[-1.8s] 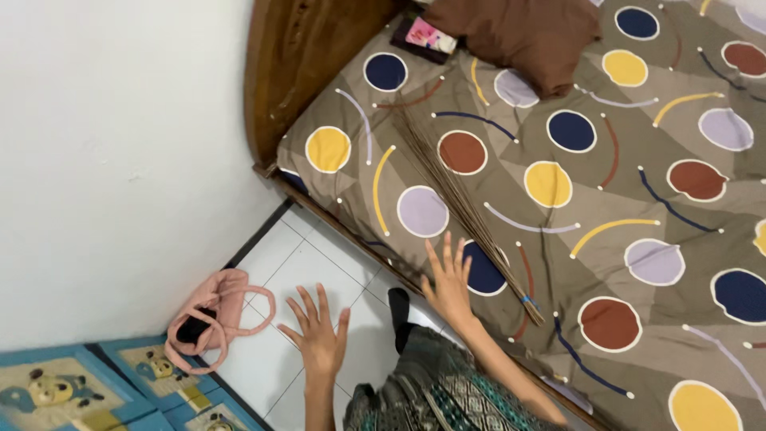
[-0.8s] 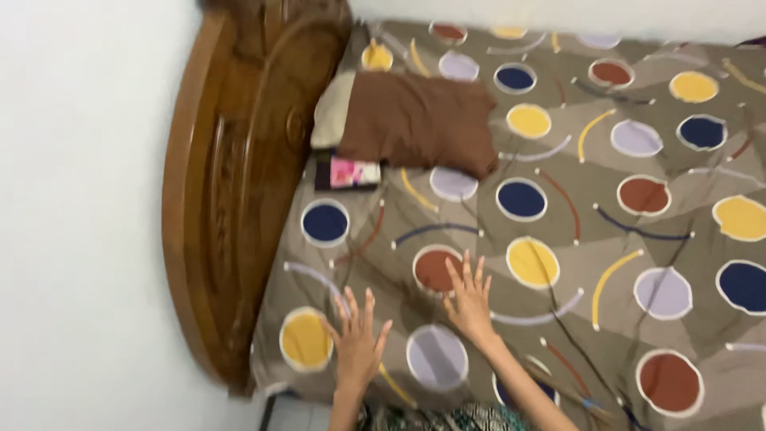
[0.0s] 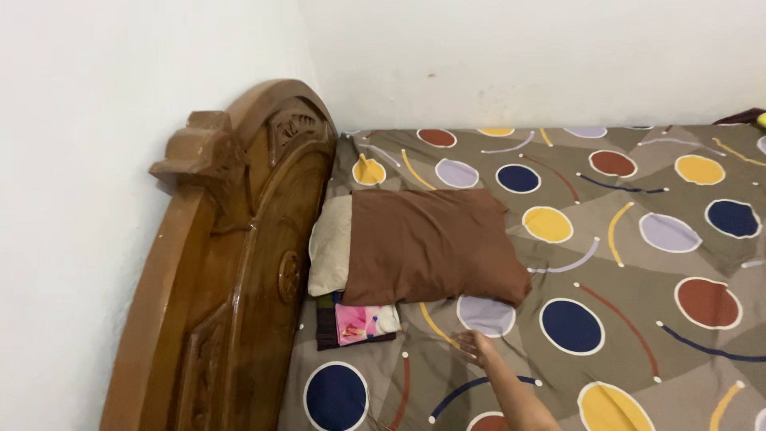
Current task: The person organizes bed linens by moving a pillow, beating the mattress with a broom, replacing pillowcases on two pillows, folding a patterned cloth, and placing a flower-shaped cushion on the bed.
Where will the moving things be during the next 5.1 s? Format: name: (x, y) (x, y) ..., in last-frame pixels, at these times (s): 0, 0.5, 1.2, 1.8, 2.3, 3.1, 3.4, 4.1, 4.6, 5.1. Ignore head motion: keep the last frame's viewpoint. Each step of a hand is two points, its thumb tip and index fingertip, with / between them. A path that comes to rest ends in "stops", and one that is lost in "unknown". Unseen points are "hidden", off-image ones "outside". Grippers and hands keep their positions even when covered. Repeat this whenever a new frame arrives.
pillow in brown pillowcase: (416, 247) (415, 242) (423, 255) (584, 371) outside outside outside outside outside outside
left hand: (406, 424)/(382, 385) outside/(370, 393) outside/(362, 403) outside outside outside outside outside outside outside
right hand: (463, 320)/(452, 320) (429, 272)/(427, 282) (453, 254)/(447, 255) outside outside outside outside outside outside outside

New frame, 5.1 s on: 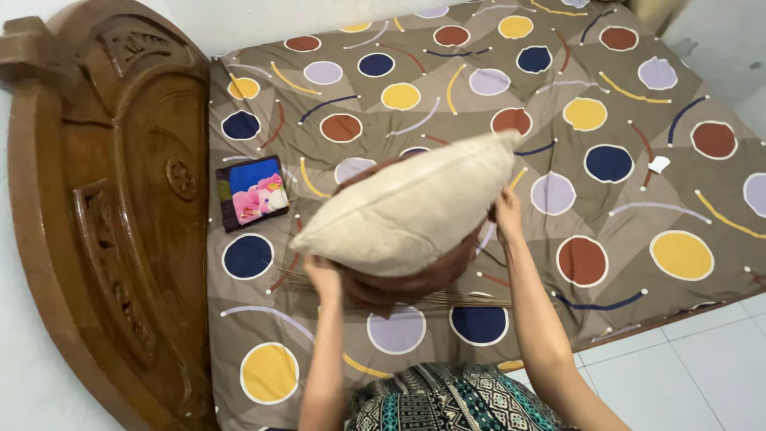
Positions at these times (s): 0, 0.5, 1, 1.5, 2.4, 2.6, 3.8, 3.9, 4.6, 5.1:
pillow in brown pillowcase: (405, 221) (398, 200) (393, 241) (394, 240) (423, 220) (433, 218) (523, 256) (535, 275) (673, 430) outside
left hand: (323, 248)/(314, 235) (231, 186)/(235, 180) (422, 276)/(404, 266) (416, 277)/(407, 270) (374, 208)/(372, 200) (428, 215)/(417, 201) (424, 261)/(430, 265) (440, 273)/(445, 276) (586, 339)/(571, 340) outside/(740, 381)
right hand: (494, 194)/(492, 191) (548, 129)/(544, 141) (498, 209)/(494, 214) (498, 221)/(494, 226) (487, 201)/(487, 192) (492, 216)/(492, 209) (616, 245)/(627, 234) (638, 270)/(666, 260) outside outside

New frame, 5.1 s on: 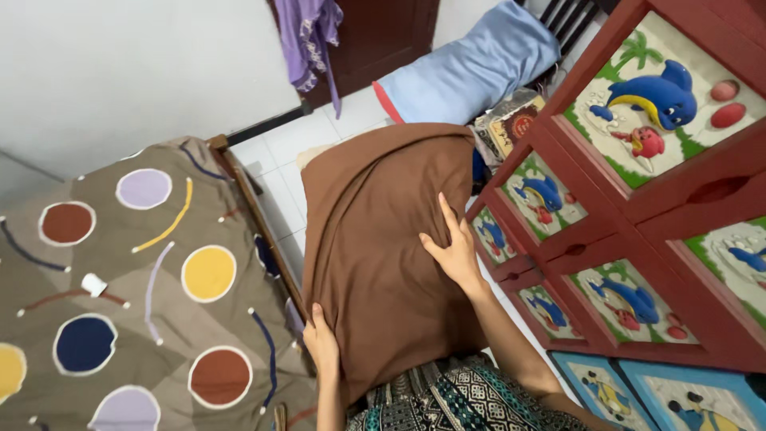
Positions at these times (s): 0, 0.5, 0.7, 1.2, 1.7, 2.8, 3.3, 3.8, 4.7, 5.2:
pillow in brown pillowcase: (385, 257) (398, 147) (397, 107) (431, 36) outside (475, 48) (475, 48) (475, 48) hidden hidden
left hand: (315, 307)/(316, 305) (328, 181)/(329, 190) (328, 115)/(329, 124) (368, 30)/(368, 31) outside (445, 41)/(446, 18) (361, 45)/(345, 21) (336, 180)/(309, 177) (281, 154)/(256, 166) (340, 236)/(329, 263)
right hand: (422, 238)/(442, 193) (434, 138)/(437, 108) (435, 97)/(443, 71) (465, 35)/(475, 12) (515, 7)/outside (478, 48)/(493, 21) (389, 37)/(383, 12) (342, 144)/(320, 135) (273, 149)/(236, 147) (296, 231)/(261, 246)

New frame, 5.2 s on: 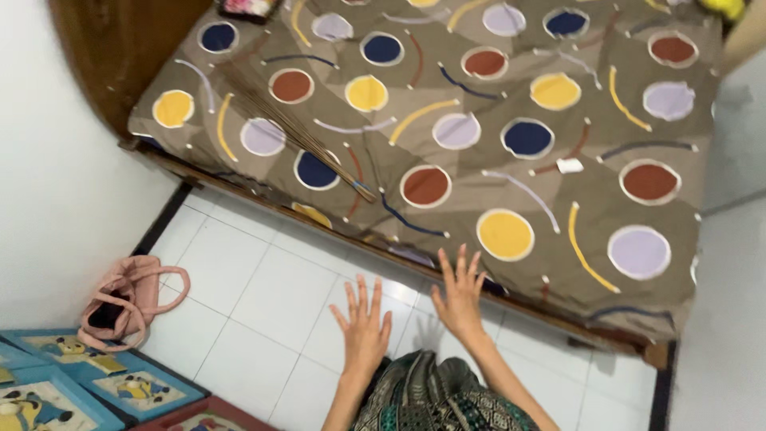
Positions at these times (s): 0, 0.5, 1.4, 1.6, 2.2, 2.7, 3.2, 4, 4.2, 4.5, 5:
stack of folded floral and striped pillowcases: (248, 6) (248, 6) (248, 6) (248, 6) (248, 6) (248, 6) (248, 6) (248, 6) (248, 6) outside outside
left hand: (391, 311)/(377, 278) (269, 304)/(247, 278) (184, 200)/(158, 179) (184, 183)/(157, 166) (143, 137)/(122, 114) (56, 97)/(49, 67) outside outside (161, 13)/outside (173, 46)/(176, 30) (167, 9)/outside
right hand: (435, 287)/(443, 249) (326, 285)/(318, 250) (229, 183)/(215, 151) (212, 157)/(197, 127) (179, 128)/(170, 95) (115, 72)/(110, 39) (154, 35)/(147, 3) (246, 19)/outside (262, 18)/outside (266, 12)/(268, 1) outside

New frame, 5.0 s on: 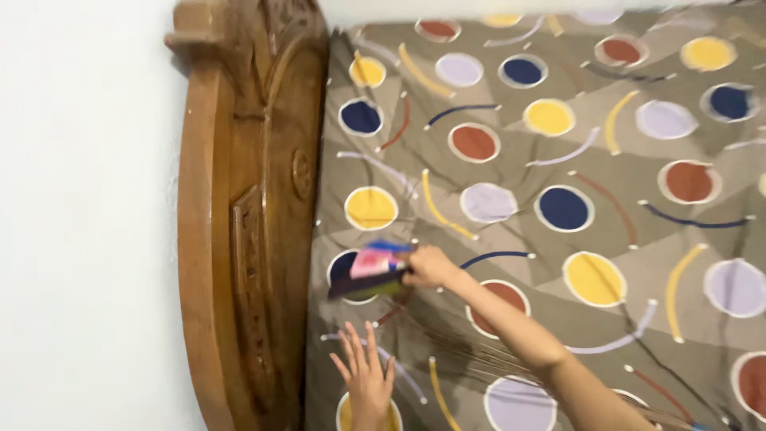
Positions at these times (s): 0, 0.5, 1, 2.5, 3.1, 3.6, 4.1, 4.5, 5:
stack of folded floral and striped pillowcases: (372, 271) outside outside outside outside outside outside outside hidden
left hand: (395, 355)/(369, 324) outside outside outside outside outside outside unknown
right hand: (407, 279)/(395, 257) outside outside outside outside outside outside outside unknown

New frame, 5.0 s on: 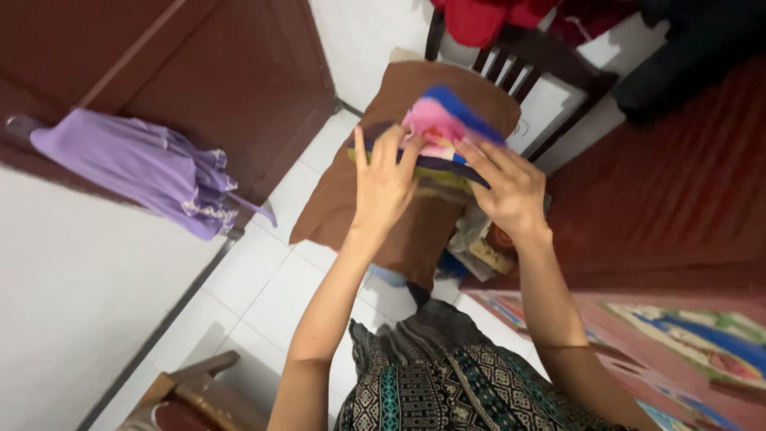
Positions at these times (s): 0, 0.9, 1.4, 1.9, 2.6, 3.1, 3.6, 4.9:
left hand: (409, 176)/(419, 139) (417, 201)/(415, 172) (391, 219)/(366, 187) (244, 376)/(187, 393) outside outside outside outside
right hand: (473, 183)/(462, 149) (415, 182)/(420, 143) (388, 184)/(392, 154) (266, 314)/(252, 297) outside (9, 374)/outside outside outside

